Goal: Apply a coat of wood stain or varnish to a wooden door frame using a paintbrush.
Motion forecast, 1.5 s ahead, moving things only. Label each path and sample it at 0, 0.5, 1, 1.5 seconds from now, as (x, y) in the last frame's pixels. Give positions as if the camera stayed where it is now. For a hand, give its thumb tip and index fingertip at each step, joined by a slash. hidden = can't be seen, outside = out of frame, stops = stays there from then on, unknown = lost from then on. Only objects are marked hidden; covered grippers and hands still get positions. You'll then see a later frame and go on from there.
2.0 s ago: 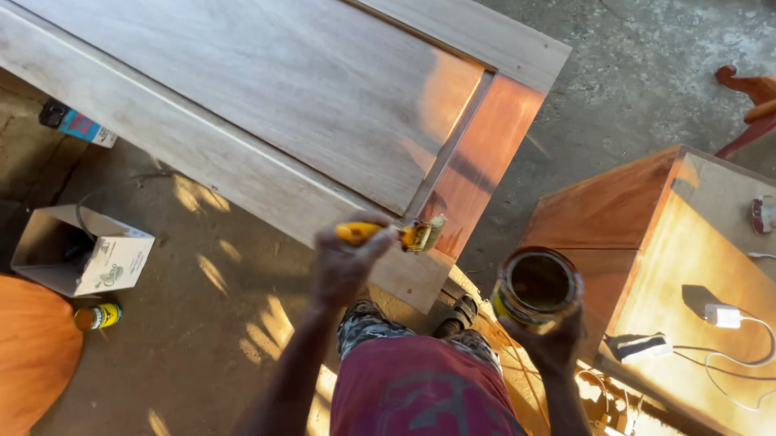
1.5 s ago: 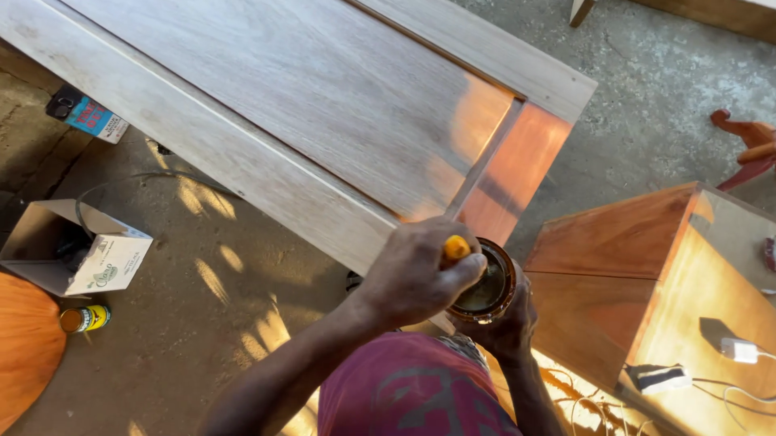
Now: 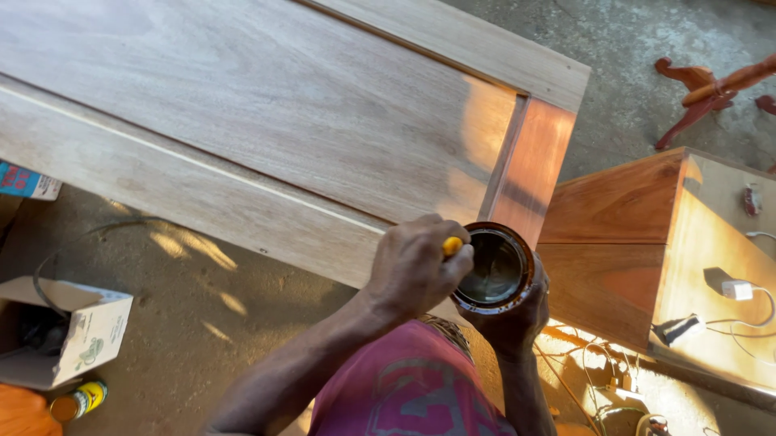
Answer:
yellow-handled paintbrush: (458, 251) (443, 264) (421, 269) (408, 275)
open green can of wood stain: (492, 270) (491, 278) (475, 277) (475, 276)
left hand: (469, 251)/(462, 245) (432, 252)/(437, 253) (393, 255)/(399, 252) (376, 258)/(383, 258)
right hand: (454, 287)/(532, 255) (450, 303)/(519, 265) (438, 305)/(499, 265) (441, 306)/(504, 263)

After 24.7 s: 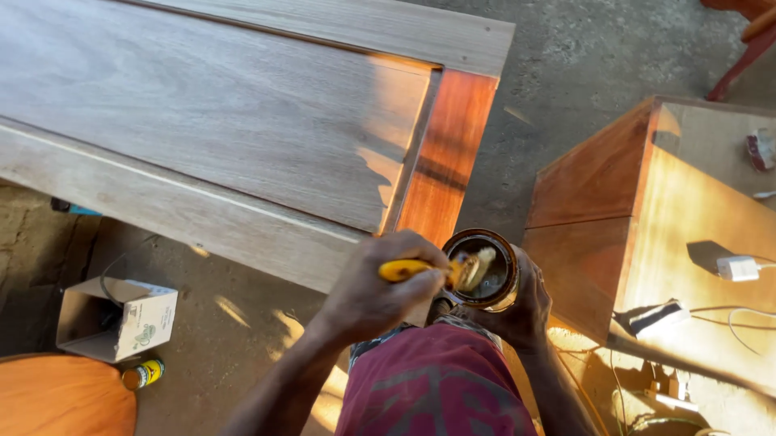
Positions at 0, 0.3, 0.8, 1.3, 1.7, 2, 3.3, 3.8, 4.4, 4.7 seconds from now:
yellow-handled paintbrush: (444, 270) (459, 265) (472, 247) (487, 248) (442, 248) (437, 253) (446, 286) (443, 285) (403, 301) (431, 310)
open green can of wood stain: (481, 270) (483, 267) (489, 269) (495, 270) (491, 259) (492, 259) (493, 255) (488, 257) (481, 266) (472, 279)
left hand: (434, 274)/(438, 266) (470, 273)/(469, 265) (480, 258)/(472, 249) (488, 258)/(473, 253) (458, 249)/(459, 247) (428, 244)/(437, 245) (425, 295)/(438, 282) (412, 299)/(425, 281) (381, 325)/(385, 299) (423, 341)/(442, 330)
right hand: (461, 305)/(512, 250) (454, 298)/(505, 242) (455, 295)/(510, 242) (457, 290)/(513, 244) (465, 283)/(523, 238) (468, 281)/(528, 238) (460, 296)/(524, 241) (458, 299)/(519, 241) (460, 302)/(517, 241) (458, 311)/(506, 249)

